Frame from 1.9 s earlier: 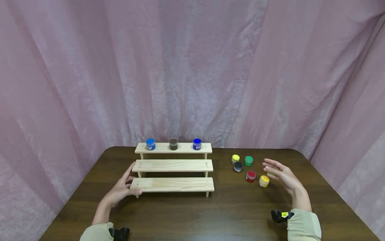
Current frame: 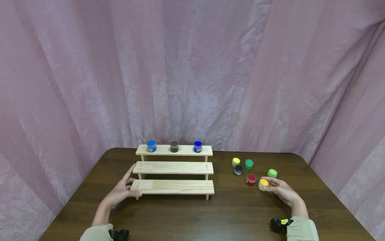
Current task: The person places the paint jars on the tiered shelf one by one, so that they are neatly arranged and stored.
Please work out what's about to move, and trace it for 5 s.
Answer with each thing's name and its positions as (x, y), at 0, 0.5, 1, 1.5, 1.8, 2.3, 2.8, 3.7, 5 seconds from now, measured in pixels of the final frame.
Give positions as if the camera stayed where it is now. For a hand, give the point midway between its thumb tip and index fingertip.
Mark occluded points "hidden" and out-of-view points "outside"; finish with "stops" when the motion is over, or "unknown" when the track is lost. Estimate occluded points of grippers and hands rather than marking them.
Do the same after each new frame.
orange-yellow paint jar: (263, 185) (264, 184) (266, 177) (260, 172) (257, 169) (250, 168) (236, 165) (206, 165) (158, 161)
right hand: (259, 182) (260, 181) (262, 173) (257, 168) (253, 164) (245, 164) (232, 163) (202, 162) (155, 158)

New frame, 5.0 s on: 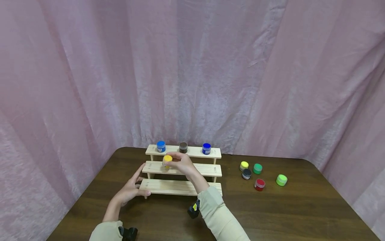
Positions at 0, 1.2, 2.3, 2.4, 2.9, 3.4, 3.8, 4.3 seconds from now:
orange-yellow paint jar: (167, 161) (157, 165) stops
right hand: (164, 158) (154, 162) (180, 158) (184, 157) (201, 159) (221, 158) (241, 158) (253, 162)

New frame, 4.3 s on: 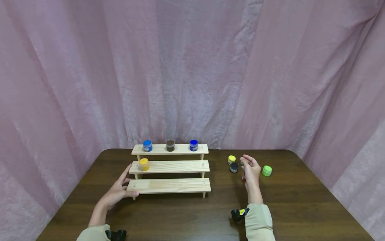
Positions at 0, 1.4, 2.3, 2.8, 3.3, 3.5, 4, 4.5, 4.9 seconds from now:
red paint jar: hidden (247, 176) (246, 175) (243, 170) (238, 163) (232, 160) (216, 158) (193, 160) (179, 160)
right hand: (239, 156) (244, 174) (245, 172) (242, 167) (236, 159) (231, 156) (214, 155) (192, 157) (178, 157)

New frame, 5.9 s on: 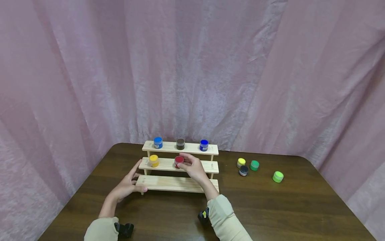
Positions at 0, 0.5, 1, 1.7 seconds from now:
right hand: (177, 158) (177, 160) (183, 158) (199, 152)

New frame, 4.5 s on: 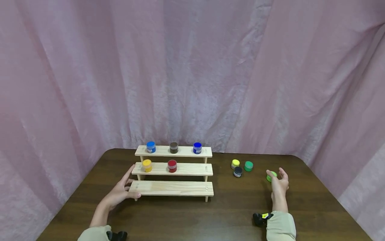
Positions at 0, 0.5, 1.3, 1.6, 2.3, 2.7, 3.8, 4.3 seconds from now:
lime green paint jar: (271, 176) (271, 176) (274, 175) (275, 174) (273, 169) (267, 162) (235, 151) (214, 153)
right hand: (272, 168) (270, 172) (271, 172) (272, 171) (270, 165) (264, 157) (232, 147) (210, 150)

